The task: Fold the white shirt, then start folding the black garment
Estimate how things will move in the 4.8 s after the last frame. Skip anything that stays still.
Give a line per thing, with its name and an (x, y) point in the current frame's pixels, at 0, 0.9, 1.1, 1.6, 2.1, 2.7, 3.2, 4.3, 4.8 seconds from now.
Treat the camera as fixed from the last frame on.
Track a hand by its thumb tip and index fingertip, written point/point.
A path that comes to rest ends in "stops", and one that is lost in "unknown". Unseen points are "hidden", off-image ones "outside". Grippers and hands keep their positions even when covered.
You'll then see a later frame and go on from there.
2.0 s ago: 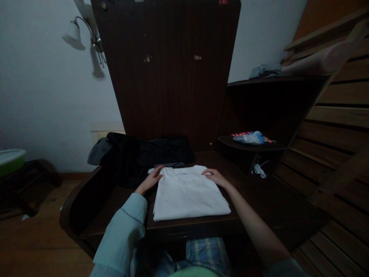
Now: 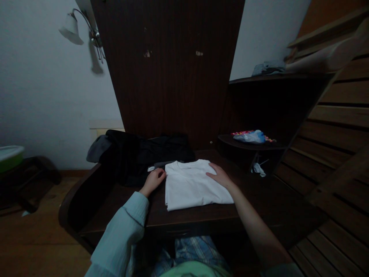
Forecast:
left hand: (165, 173)/(165, 176) (173, 197)/(167, 205) (171, 197)/(164, 205) (164, 201)/(161, 210) (166, 211)/(166, 217) (167, 209)/(162, 215) (164, 209)/(157, 214) (159, 206)/(161, 208) (161, 203)/(158, 213)
right hand: (207, 173)/(207, 165) (212, 177)/(209, 173) (212, 177)/(210, 173) (212, 177)/(211, 172) (232, 197)/(230, 201) (231, 200)/(231, 204) (232, 199)/(236, 202) (233, 196)/(231, 198) (232, 192)/(232, 199)

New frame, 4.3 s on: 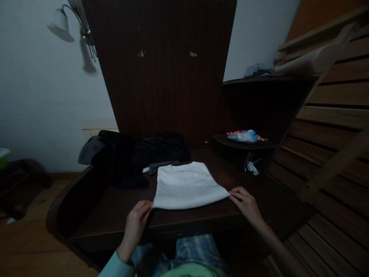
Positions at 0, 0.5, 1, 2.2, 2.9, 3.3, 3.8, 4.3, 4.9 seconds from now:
left hand: (154, 207)/(156, 209) (156, 205)/(153, 215) (161, 202)/(156, 212) (158, 209)/(151, 218) (157, 208)/(149, 214) (161, 195)/(158, 201) (160, 195)/(153, 201) (160, 186)/(157, 189) (145, 179)/(145, 185)
right hand: (228, 195)/(226, 197) (227, 191)/(227, 198) (220, 193)/(226, 199) (226, 199)/(231, 203) (228, 199)/(232, 200) (218, 187)/(218, 189) (217, 188)/(221, 189) (212, 181)/(214, 181) (181, 195)/(181, 177)

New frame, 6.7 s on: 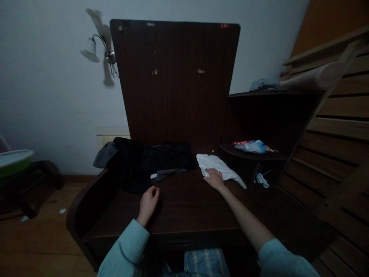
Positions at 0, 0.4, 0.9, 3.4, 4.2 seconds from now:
black T-shirt with pale grey print: (154, 162) (154, 162) (154, 160) (180, 195) (176, 199)
left hand: (158, 188)/(159, 193) (159, 190)/(160, 195) (147, 173)/(143, 167) (169, 171)/(167, 167) (145, 164)/(149, 163)
right hand: (205, 177)/(206, 170) (202, 175)/(206, 170) (207, 172)/(206, 173) (189, 186)/(187, 183) (193, 177)/(194, 170)

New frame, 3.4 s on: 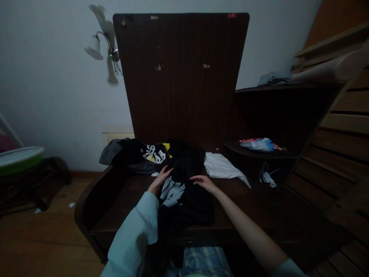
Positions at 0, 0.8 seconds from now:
left hand: (173, 168)/(171, 165) (149, 161)/(152, 160)
right hand: (193, 184)/(191, 181) (197, 175)/(198, 168)

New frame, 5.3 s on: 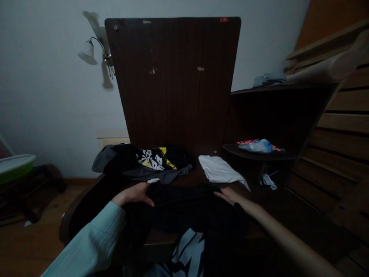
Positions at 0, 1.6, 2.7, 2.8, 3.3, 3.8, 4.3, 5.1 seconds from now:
black T-shirt with pale grey print: (187, 219) (198, 213) (198, 221) (194, 222) (193, 223) (197, 218) (191, 221) (198, 223)
left hand: (152, 204)/(157, 184) (158, 193)/(154, 194) (151, 197)/(148, 191) (148, 196)/(143, 194) (154, 193)/(148, 187) (162, 196)/(159, 185) (157, 203)/(152, 194) (138, 194)/(141, 186)
right hand: (214, 195)/(215, 199) (241, 198)/(247, 207) (234, 202)/(235, 197) (233, 201)/(236, 197) (229, 200)/(238, 204) (239, 161)/(242, 161) (188, 211)/(186, 196) (173, 213)/(167, 199)

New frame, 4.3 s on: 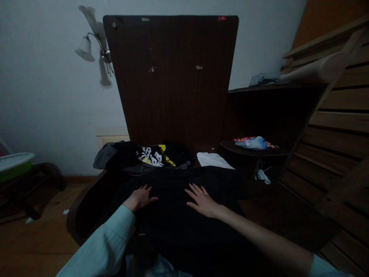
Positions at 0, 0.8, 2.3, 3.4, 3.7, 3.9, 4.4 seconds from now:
black T-shirt with pale grey print: (189, 214) (196, 216) (200, 219) (198, 219) (196, 217) (194, 218) (190, 219)
left hand: (157, 198)/(152, 190) (139, 190)/(141, 182) (158, 191)/(157, 184) (157, 189)/(159, 184) (153, 184)/(154, 182) (155, 183)/(154, 181) (151, 195)/(149, 183)
right hand: (186, 205)/(185, 191) (173, 207)/(167, 194) (172, 184)/(172, 181) (168, 195)/(166, 186) (166, 189)/(164, 183) (165, 187)/(164, 181) (178, 183)/(174, 176)

